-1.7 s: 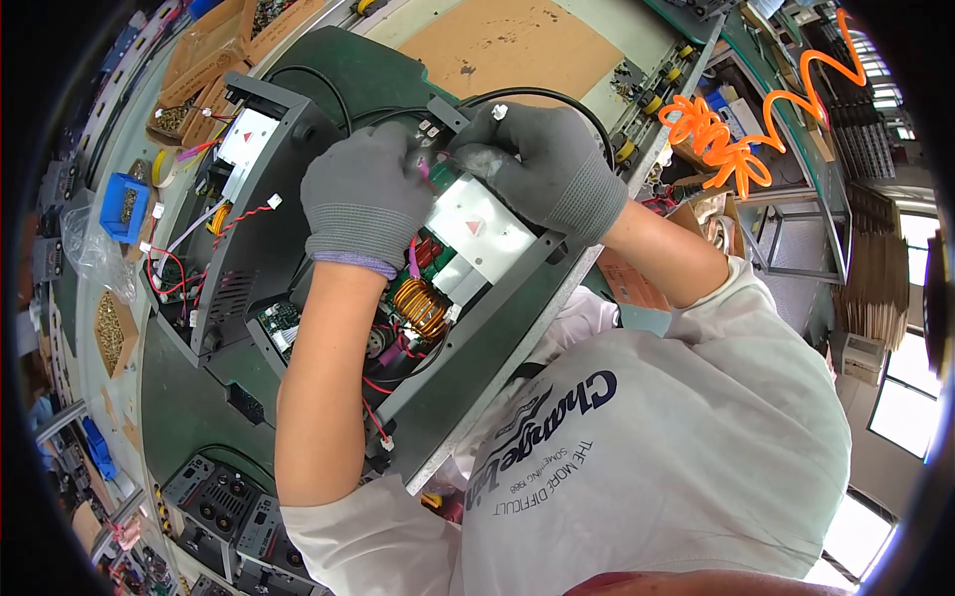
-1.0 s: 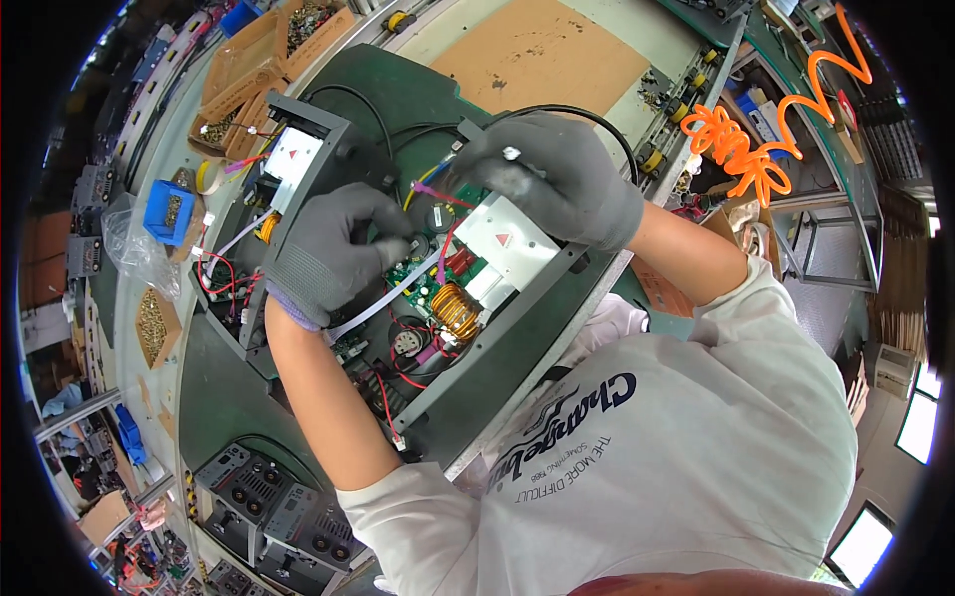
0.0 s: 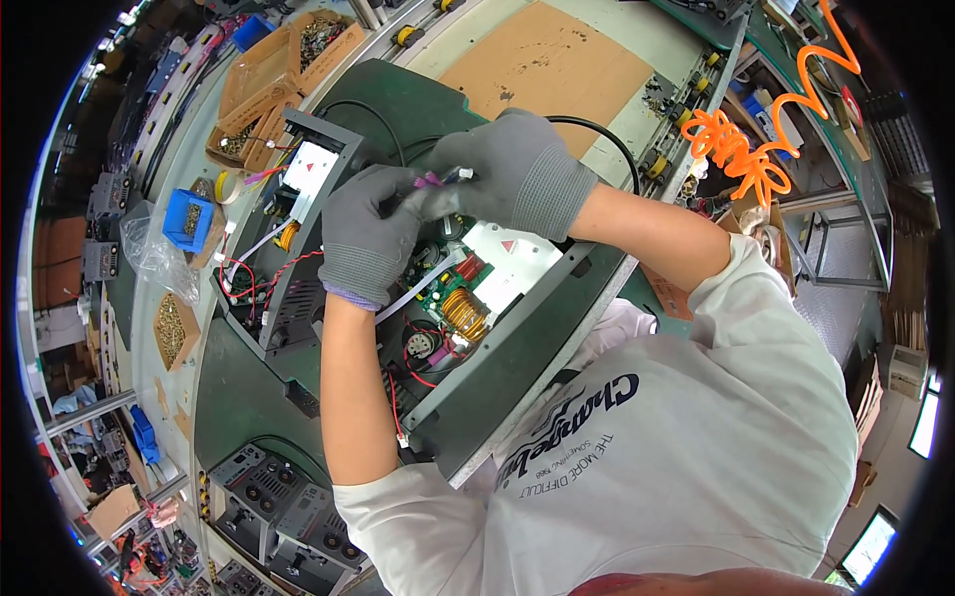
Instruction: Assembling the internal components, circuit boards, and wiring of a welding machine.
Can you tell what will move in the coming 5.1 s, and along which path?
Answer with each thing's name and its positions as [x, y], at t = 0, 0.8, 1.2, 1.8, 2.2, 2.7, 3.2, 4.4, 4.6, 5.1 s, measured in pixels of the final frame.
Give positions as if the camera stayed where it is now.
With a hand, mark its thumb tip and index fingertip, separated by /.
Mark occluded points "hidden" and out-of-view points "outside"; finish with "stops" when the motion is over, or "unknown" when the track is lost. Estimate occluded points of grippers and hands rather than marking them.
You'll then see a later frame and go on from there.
red wire with purple terminal sleeve: [430, 182] [470, 180] [482, 189] [480, 192] [482, 197] [485, 195] [480, 188] [467, 171] [468, 175] [438, 191]
thin black wire with small white plug: [464, 174] [533, 172] [538, 173] [537, 173] [537, 175] [539, 171] [544, 164] [543, 173] [542, 175] [570, 192]
left hand: [424, 195]/[415, 180] [449, 176]/[437, 164] [449, 183]/[447, 165] [443, 183]/[440, 169] [445, 182]/[448, 162] [453, 175]/[446, 162] [456, 174]/[451, 157] [449, 192]/[443, 183] [451, 185]/[443, 180] [403, 177]/[398, 167]
right hand: [435, 204]/[440, 166] [531, 162]/[507, 150] [523, 170]/[509, 159] [517, 176]/[505, 161] [502, 178]/[506, 175] [495, 182]/[500, 167] [496, 173]/[507, 162] [501, 188]/[491, 144] [500, 188]/[487, 146] [527, 203]/[508, 163]

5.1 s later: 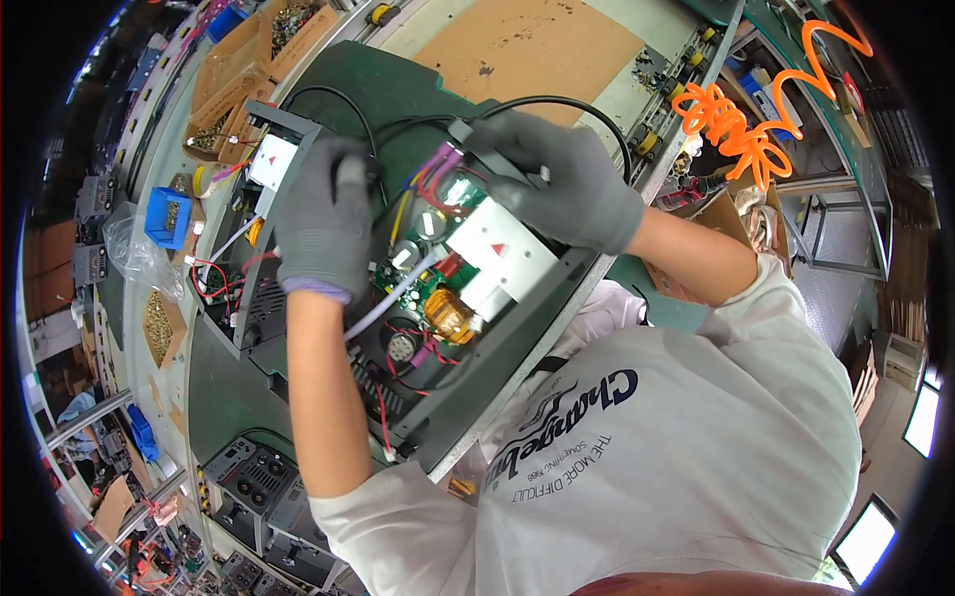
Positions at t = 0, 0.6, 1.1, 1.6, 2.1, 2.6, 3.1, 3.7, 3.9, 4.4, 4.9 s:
open welding machine chassis with circuit board: [440, 283] [494, 315] [477, 308] [430, 277] [411, 296] stops
flat white-purple ribbon cable: [391, 295] [391, 295] [391, 295] [391, 295] [281, 434] [303, 425] [309, 410] [359, 394] [343, 402] [326, 398] [331, 391]
red and black lead with white plug: hidden hidden hidden hidden hidden hidden hidden hidden hidden [430, 361] [416, 418]
thin black wire with small white plug: [545, 174] [574, 339] [584, 477] [429, 219] [352, 277] [326, 299] [319, 306] hidden hidden hidden hidden
left hand: [364, 166]/[362, 155] [426, 272]/[403, 229] [409, 239]/[395, 208] [369, 257]/[364, 228] [277, 399]/[312, 363] [297, 393]/[316, 352] [304, 358]/[296, 328] [365, 351]/[303, 311] [361, 376]/[322, 334] [332, 393]/[301, 351] [334, 385]/[325, 365]
right hand: [496, 187]/[475, 145] [627, 319]/[617, 306] [584, 479]/[570, 479] [423, 273]/[402, 249] [381, 300]/[357, 295] [384, 300]/[369, 301] [379, 290]/[374, 295] [359, 343]/[336, 342] [355, 316]/[343, 309] [419, 328]/[411, 315] [329, 321]/[337, 314]

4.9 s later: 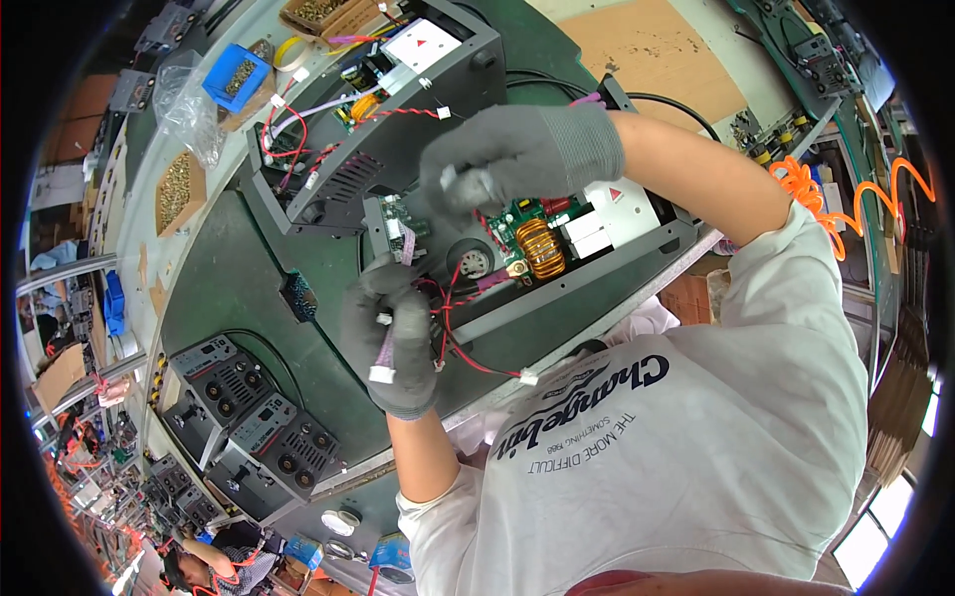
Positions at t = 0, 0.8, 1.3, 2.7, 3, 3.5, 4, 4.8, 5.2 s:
flat white-purple ribbon cable: [398, 298] [377, 296] [377, 296] [379, 305] [385, 331] [378, 306] [380, 284] [368, 302] [385, 289]
red and black lead with white plug: [475, 362] [475, 362] [475, 362] [497, 320] [435, 242] [408, 248] [387, 280] [398, 288] [404, 293]
left hand: [409, 291]/[397, 268] [351, 272]/[335, 247] [350, 274]/[343, 249] [344, 304]/[338, 262] [406, 313]/[414, 282] [391, 291]/[350, 246] [312, 275]/[336, 290] [364, 252]/[379, 269] [314, 273]/[350, 260]
right hand: [449, 214]/[445, 214] [454, 235]/[446, 221] [450, 242]/[442, 227] [482, 265]/[476, 259] [439, 285]/[425, 280] [435, 249]/[416, 229] [403, 209]/[399, 196] [428, 264]/[418, 240] [450, 240]/[459, 227]

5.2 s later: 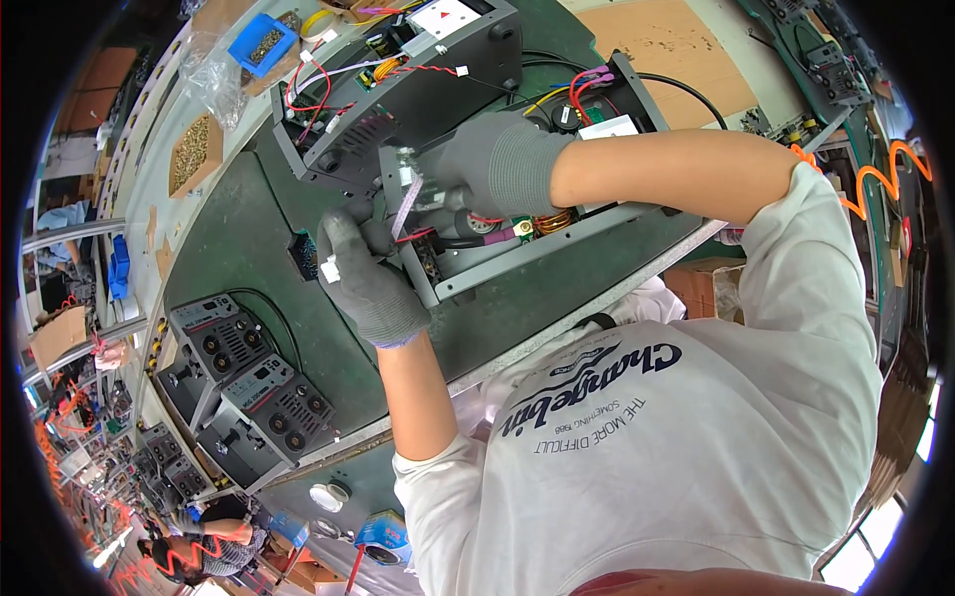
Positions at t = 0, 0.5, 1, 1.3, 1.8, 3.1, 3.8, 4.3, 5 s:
flat white-purple ribbon cable: [398, 221] [399, 220] [396, 218] [394, 231] [393, 227] [415, 197] [397, 235] [387, 235] [411, 208]
red and black lead with white plug: [415, 235] [413, 236] [406, 235] [423, 214] [434, 187] [448, 193] [447, 211] stops
left hand: [328, 213]/[364, 206] [327, 213]/[366, 211] [349, 213]/[375, 199] [405, 229]/[373, 180] [400, 192]/[402, 191] [393, 193]/[380, 155] [417, 187]/[398, 162] [410, 197]/[403, 182] [399, 190]/[384, 161]
right hand: [463, 196]/[472, 186] [450, 204]/[458, 193] [442, 217]/[437, 204] [428, 243]/[411, 223] [438, 192]/[436, 177] [443, 151]/[430, 136] [445, 174]/[355, 124] [435, 180]/[401, 147] [463, 167]/[450, 149]

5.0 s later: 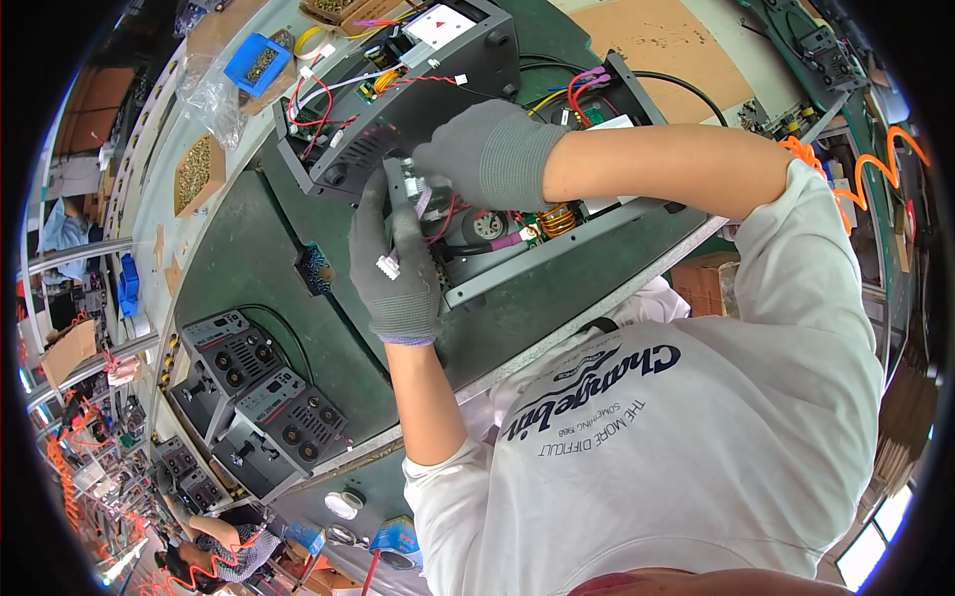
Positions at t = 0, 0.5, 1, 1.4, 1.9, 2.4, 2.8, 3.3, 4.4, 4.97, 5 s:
flat white-purple ribbon cable: [410, 223] [369, 244] [365, 231] [369, 239] [372, 240] [386, 264] [399, 261] [418, 173] [474, 208] hidden hidden
left hand: [398, 206]/[381, 178] [288, 248]/[345, 163] [288, 226]/[354, 153] [294, 229]/[355, 159] [301, 226]/[358, 162] [309, 264]/[367, 171] [326, 266]/[377, 171] [442, 141]/[407, 129] [465, 215]/[452, 210] stops
right hand: [460, 179]/[446, 162] [444, 213]/[452, 196] [434, 212]/[446, 198] [431, 218]/[448, 209] [425, 226]/[450, 215] [443, 239]/[466, 234] [433, 237]/[459, 238] [483, 123]/[500, 110] [594, 143]/[595, 136] [593, 156]/[596, 137] [594, 155]/[597, 136]

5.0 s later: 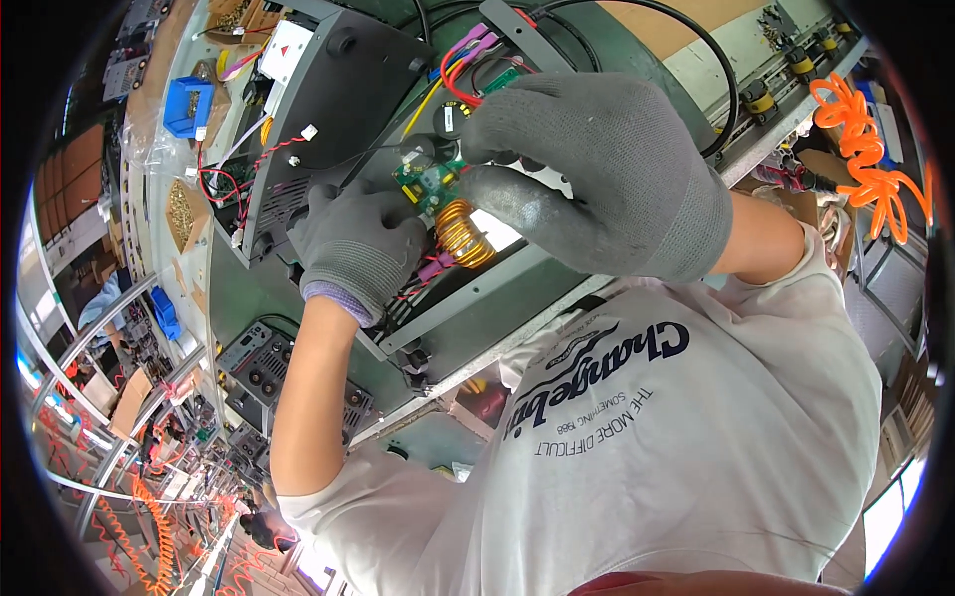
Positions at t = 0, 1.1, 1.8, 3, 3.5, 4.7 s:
thin black wire with small white plug: [327, 165] [327, 165] [327, 165] [309, 168] [318, 176] [287, 266]
left hand: [410, 229]/[401, 224] [424, 218]/[410, 224] [430, 211]/[402, 203] [330, 232]/[293, 208] [332, 222]/[302, 189] [304, 223]/[331, 190]
right hand: [491, 184]/[491, 153] [500, 165]/[486, 141] [493, 159]/[486, 131] [331, 163]/[353, 123] [338, 152]/[358, 125] [306, 246]/[309, 231]

